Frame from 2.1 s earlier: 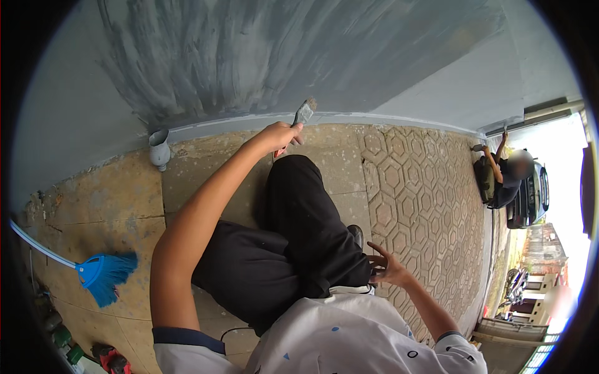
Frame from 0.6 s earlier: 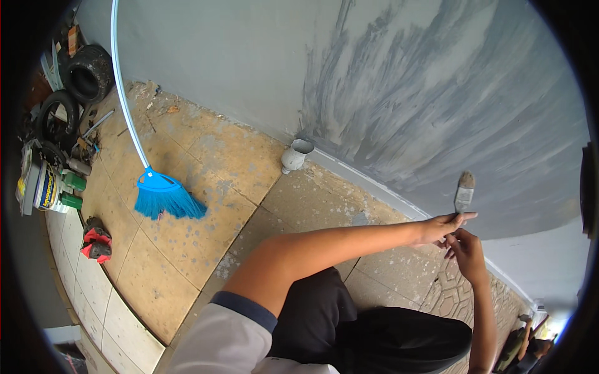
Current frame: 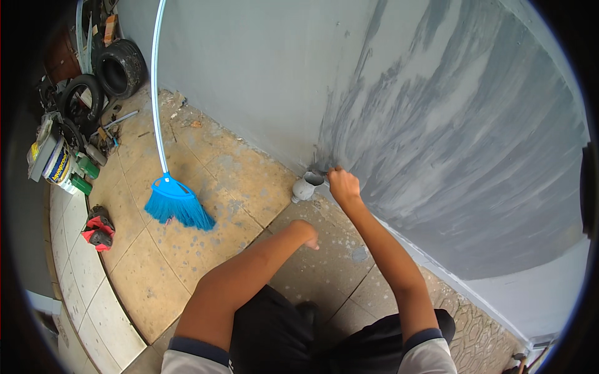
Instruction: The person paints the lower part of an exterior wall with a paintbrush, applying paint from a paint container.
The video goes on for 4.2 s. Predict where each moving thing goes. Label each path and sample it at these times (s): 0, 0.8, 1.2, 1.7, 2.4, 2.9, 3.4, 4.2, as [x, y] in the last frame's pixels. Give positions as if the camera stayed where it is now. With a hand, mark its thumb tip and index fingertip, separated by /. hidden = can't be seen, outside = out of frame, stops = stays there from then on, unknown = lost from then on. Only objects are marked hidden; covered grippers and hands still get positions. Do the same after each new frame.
flat paintbrush: [324, 174] [316, 181] [318, 178] [329, 181] [424, 250] [485, 281] [577, 248] hidden
left hand: [316, 251]/[306, 242] [310, 214]/[306, 202] [308, 216]/[304, 206] [311, 218]/[304, 204] [300, 208]/[293, 191] [287, 204]/[285, 184] [289, 204]/[285, 184] [292, 203]/[290, 187]
right hand: [330, 175]/[333, 176] [320, 186]/[322, 185] [324, 179]/[327, 180] [341, 186]/[343, 187] [437, 264]/[423, 273] [485, 291]/[478, 289] [574, 260]/[572, 260] unknown

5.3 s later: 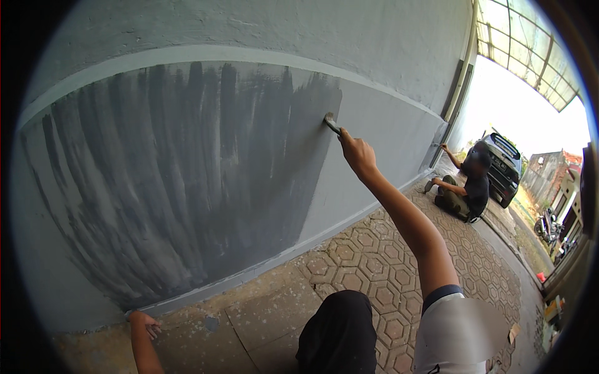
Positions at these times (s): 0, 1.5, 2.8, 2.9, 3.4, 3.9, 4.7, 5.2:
flat paintbrush: [334, 126] [347, 85] [343, 166] [347, 120] [340, 131] [361, 77] [354, 91] [356, 103]
right hand: [340, 140]/[342, 132] [356, 100]/[358, 94] [353, 165]/[350, 162] [362, 124]/[357, 122] [352, 143]/[349, 134] [377, 89]/[372, 83] [374, 96]/[366, 92] [371, 111]/[366, 103]

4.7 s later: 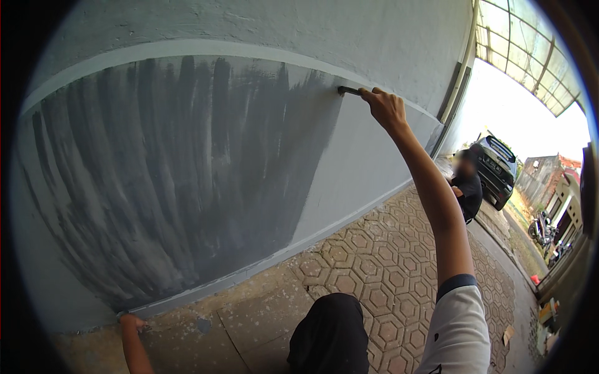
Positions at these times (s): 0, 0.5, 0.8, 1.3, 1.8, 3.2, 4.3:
flat paintbrush: [351, 91] [352, 103] [347, 101] [346, 131] [317, 181] [304, 282] [307, 255]
small gray paint container: [123, 315] [123, 316] [123, 315] [124, 313] [119, 318] [132, 323] [212, 281]
left hand: [149, 322]/[145, 326] [149, 323]/[145, 327] [150, 323]/[146, 327] [151, 321]/[146, 325] [145, 326]/[141, 329] [141, 334]/[123, 327] [218, 295]/[201, 276]
right hand: [371, 96]/[362, 92] [367, 111]/[363, 103] [359, 114]/[355, 105] [356, 148]/[353, 136] [330, 182]/[325, 178] [309, 280]/[308, 278] [313, 251]/[312, 251]

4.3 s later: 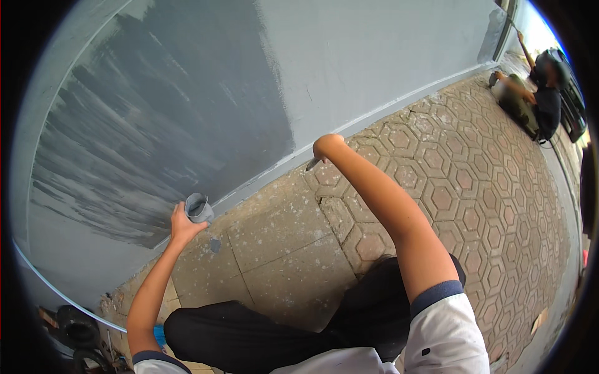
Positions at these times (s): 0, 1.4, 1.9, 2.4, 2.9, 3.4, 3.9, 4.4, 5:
flat paintbrush: [314, 163] [332, 156] [302, 186] [301, 188] [306, 179] [307, 164] [304, 159] [297, 125] [285, 88]
small gray paint container: [198, 209] [293, 192] [294, 196] [294, 196] [289, 189] [279, 187] [270, 206] [270, 201] [276, 201]
left hand: [204, 222]/[188, 206] [287, 206]/[281, 187] [287, 209]/[285, 186] [284, 210]/[285, 186] [286, 204]/[278, 182] [283, 200]/[267, 185] [275, 217]/[259, 203] [275, 214]/[259, 200] [281, 215]/[266, 199]
right hand: [321, 158]/[322, 156] [338, 155]/[337, 149] [313, 186]/[308, 188] [313, 187]/[309, 189] [320, 172]/[318, 169] [318, 166]/[317, 168] [308, 161]/[307, 167] [305, 123]/[307, 134] [296, 100]/[293, 90]

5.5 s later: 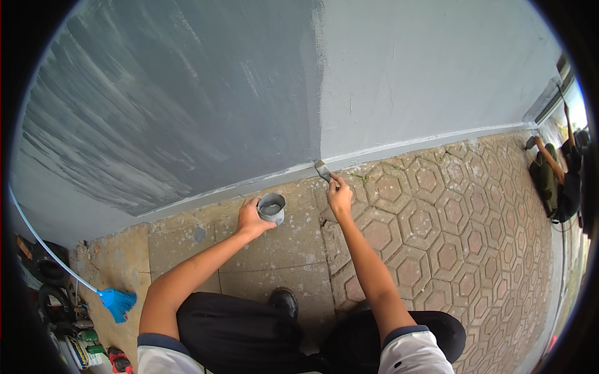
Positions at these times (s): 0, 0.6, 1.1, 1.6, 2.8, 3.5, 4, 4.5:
flat paintbrush: [325, 172] [352, 162] [336, 162] [292, 180] [366, 149] [372, 155] [341, 166] [332, 165]
small gray paint container: [271, 209] [272, 211] [268, 211] [258, 215] [256, 216] [258, 215] [259, 214] [253, 217]
left hand: [274, 224]/[262, 203] [274, 227]/[262, 205] [270, 227]/[258, 206] [261, 229]/[250, 210] [259, 229]/[247, 209] unknown
right hand: [334, 181]/[333, 177] [348, 172]/[353, 167] [341, 175]/[339, 166] [309, 190]/[306, 178] [365, 163]/[365, 159] [372, 164]/[373, 164] [344, 171]/[347, 169] [336, 174]/[339, 168]

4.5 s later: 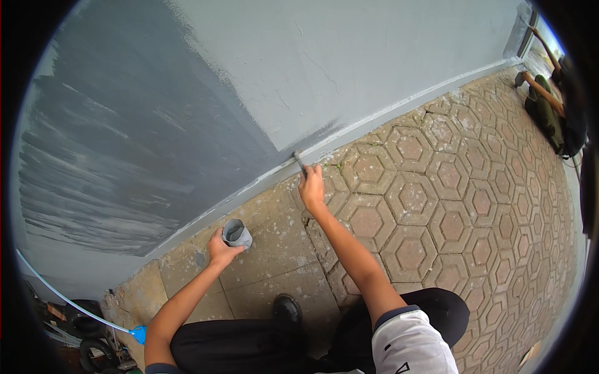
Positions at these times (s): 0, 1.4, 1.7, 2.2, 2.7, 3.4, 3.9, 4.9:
flat paintbrush: [300, 163] [346, 129] [345, 131] [311, 152] [325, 142] [337, 72] [275, 191] [269, 205]
small gray paint container: [237, 235] [231, 235] [231, 239] [234, 236] [229, 239] [243, 213] [258, 209] [259, 210]
left hand: [242, 246]/[228, 230] [237, 248]/[223, 233] [236, 251]/[220, 234] [239, 247]/[224, 232] [234, 250]/[218, 234] [246, 227]/[230, 208] [254, 227]/[244, 202] [254, 228]/[247, 201]
right hand: [307, 171]/[310, 164] [336, 148]/[336, 141] [342, 141]/[347, 137] [317, 158]/[319, 153] [325, 153]/[328, 149] [348, 88]/[351, 85] [293, 186]/[283, 180] [282, 203]/[280, 198]

